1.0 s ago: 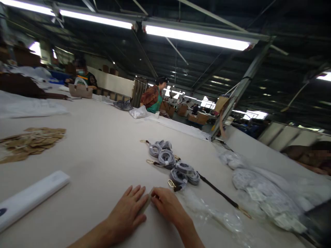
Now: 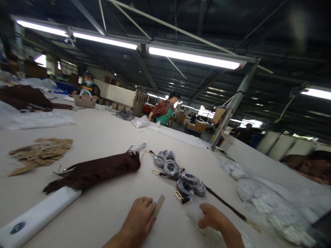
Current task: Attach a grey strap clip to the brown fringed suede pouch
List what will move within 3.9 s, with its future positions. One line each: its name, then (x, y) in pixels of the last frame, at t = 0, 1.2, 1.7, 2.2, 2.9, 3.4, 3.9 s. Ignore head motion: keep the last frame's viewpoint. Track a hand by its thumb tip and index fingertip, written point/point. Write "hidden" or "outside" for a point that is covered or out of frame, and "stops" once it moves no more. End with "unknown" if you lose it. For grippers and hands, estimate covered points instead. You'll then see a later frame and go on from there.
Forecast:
coiled grey strap with gold clip: (185, 189) (185, 189) (186, 187) (181, 183) (163, 193) (163, 197) (163, 208)
left hand: (153, 218)/(158, 208) (169, 195)/(169, 205) (180, 206)/(183, 203) (174, 182)/(173, 185) (154, 187)/(151, 192) (158, 190)/(156, 195) (161, 202)/(160, 205)
right hand: (203, 224)/(199, 218) (190, 199)/(183, 199) (199, 177)/(194, 179) (194, 185)/(193, 192) (174, 195)/(173, 202) (174, 200)/(175, 208) (167, 198)/(167, 203)

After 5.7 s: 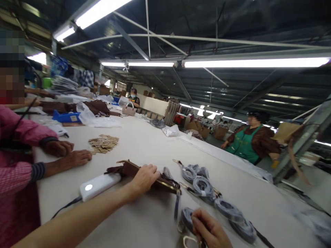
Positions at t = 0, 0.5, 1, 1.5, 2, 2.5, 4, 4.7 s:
brown fringed suede pouch: (147, 178) (143, 190) (147, 195) (152, 198) (151, 196) (153, 201) (161, 204) (158, 199)
coiled grey strap with gold clip: (188, 220) (193, 216) (201, 224) (202, 223) (206, 229) (210, 234) hidden outside
left hand: (154, 178)/(156, 180) (182, 237)/(180, 233) outside (135, 204)/(136, 217) (146, 199)/(145, 208) (140, 215)/(137, 219) (173, 228)/(187, 228) (169, 219)/(179, 212)
right hand: (192, 216)/(193, 227) (194, 219)/(194, 226) (181, 229)/(176, 232) (182, 230)/(177, 232) unknown

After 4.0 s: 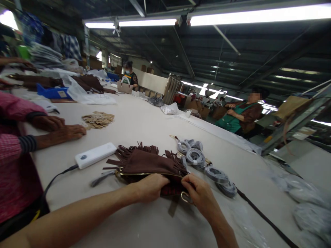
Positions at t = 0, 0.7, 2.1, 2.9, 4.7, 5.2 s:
coiled grey strap with gold clip: hidden (212, 202) (214, 207) (211, 208) (193, 209) (194, 211)
left hand: (163, 187)/(176, 187) (161, 181)/(170, 176) (173, 184)/(179, 178) (169, 177)/(179, 177) (163, 179)/(165, 182) (166, 180)/(178, 178)
right hand: (184, 181)/(183, 187) (183, 182)/(180, 186) (186, 184)/(183, 189) (186, 188)/(183, 193) (191, 197)/(184, 196) (187, 199)/(178, 194)

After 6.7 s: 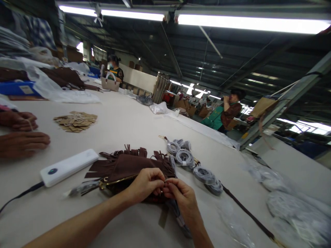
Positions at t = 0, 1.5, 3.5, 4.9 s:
brown fringed suede pouch: (137, 172) (136, 173) (144, 186) (137, 194)
coiled grey strap with gold clip: (180, 218) (194, 219) (159, 243) hidden
left hand: (165, 184)/(164, 184) (162, 184)/(163, 188) (139, 175)/(149, 173) (96, 230)/(96, 236)
right hand: (168, 183)/(166, 183) (165, 186)/(165, 189) (163, 241)/(160, 225) outside/(92, 242)

